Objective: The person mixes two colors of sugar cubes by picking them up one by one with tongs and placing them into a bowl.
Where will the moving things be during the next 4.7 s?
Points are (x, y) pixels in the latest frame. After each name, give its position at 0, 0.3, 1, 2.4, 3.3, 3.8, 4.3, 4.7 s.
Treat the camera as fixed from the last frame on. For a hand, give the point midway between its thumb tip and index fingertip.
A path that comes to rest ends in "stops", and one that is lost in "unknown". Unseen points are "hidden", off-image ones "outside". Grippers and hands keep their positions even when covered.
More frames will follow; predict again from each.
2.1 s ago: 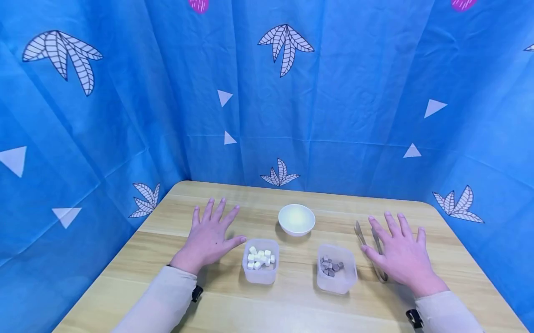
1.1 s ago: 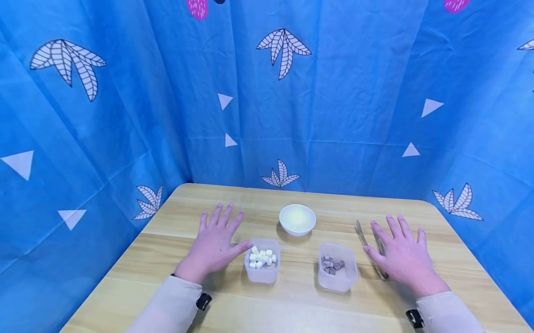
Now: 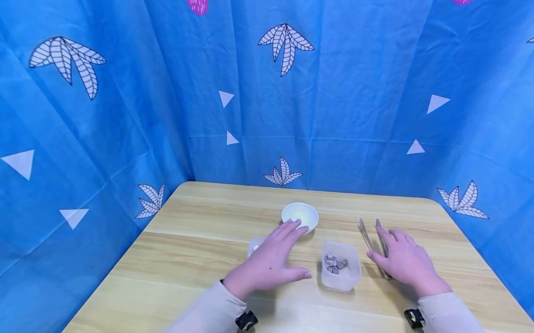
metal tongs: (375, 248) (376, 247) (380, 246) (364, 225) (360, 250) (357, 256) (357, 252) (356, 221)
left hand: (307, 249) (324, 257) (334, 260) stops
right hand: (369, 241) (373, 246) (384, 252) (368, 227) (367, 251) (359, 260) (361, 255) (361, 225)

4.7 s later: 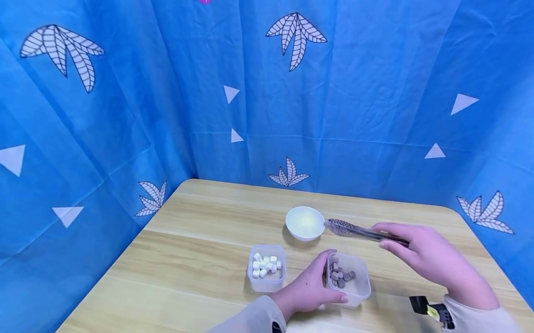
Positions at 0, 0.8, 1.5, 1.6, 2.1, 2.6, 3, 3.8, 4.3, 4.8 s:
metal tongs: (367, 234) (348, 232) (347, 234) (347, 234) (354, 235) (362, 238) (369, 243) (373, 267) (367, 270) (364, 271)
brown sugar cube: (327, 224) (317, 222) (301, 230) stops
right hand: (372, 237) (351, 237) (350, 236) (352, 237) (358, 237) (367, 241) (374, 246) (384, 271) (373, 275) (373, 277)

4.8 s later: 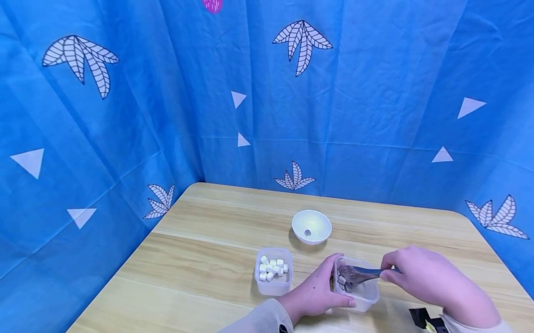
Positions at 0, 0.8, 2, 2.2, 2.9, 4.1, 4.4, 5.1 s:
metal tongs: (371, 274) (377, 268) (353, 238) (350, 240) (350, 239) (381, 256) (384, 265) (368, 272)
brown sugar cube: hidden hidden (323, 227) (320, 230) (306, 229) stops
right hand: (380, 280) (387, 273) (358, 242) (354, 245) (354, 243) (387, 261) (391, 271) (374, 278)

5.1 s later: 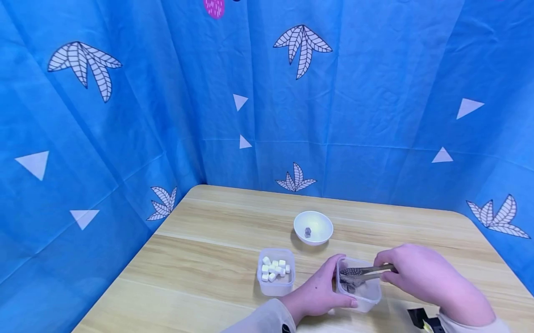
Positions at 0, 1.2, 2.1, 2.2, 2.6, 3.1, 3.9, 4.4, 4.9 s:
metal tongs: (370, 272) (372, 244) (360, 235) (360, 235) (357, 237) (366, 237) (381, 268) (370, 279) (369, 277)
brown sugar cube: hidden (339, 239) (331, 227) (332, 228) (324, 237) (312, 233) stops
right hand: (376, 277) (379, 249) (365, 240) (364, 240) (362, 242) (370, 242) (386, 273) (375, 284) (374, 282)

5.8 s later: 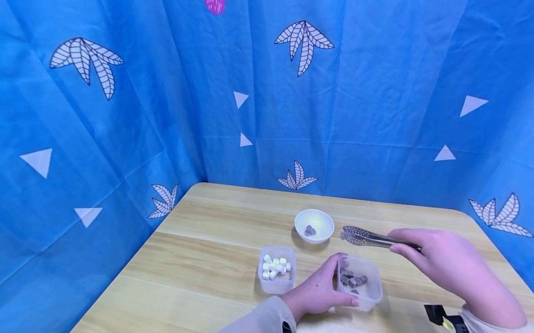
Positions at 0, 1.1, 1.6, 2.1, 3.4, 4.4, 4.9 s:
metal tongs: (380, 240) (359, 237) (361, 236) (375, 248) (368, 279) (382, 245) (364, 237)
brown sugar cube: (343, 236) (329, 230) (313, 236) stops
brown sugar cube: hidden hidden hidden hidden hidden (345, 236) (333, 226)
right hand: (386, 244) (361, 242) (365, 241) (379, 252) (373, 284) (389, 251) (370, 242)

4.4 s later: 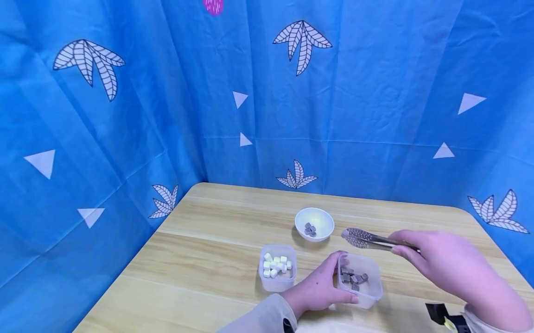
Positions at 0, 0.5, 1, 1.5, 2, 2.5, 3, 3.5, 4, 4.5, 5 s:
metal tongs: (380, 242) (363, 234) (359, 238) (356, 241) (356, 242) (374, 245) (371, 273) (369, 275) (375, 267) (375, 256) (366, 235)
brown sugar cube: (345, 234) (332, 224) (331, 230) (328, 232) (318, 234) stops
brown sugar cube: hidden hidden hidden hidden hidden hidden hidden hidden (345, 267) (343, 255) (335, 226)
right hand: (387, 249) (368, 240) (362, 244) (359, 247) (360, 247) (377, 248) (378, 277) (373, 277) (379, 270) (381, 259) (373, 240)

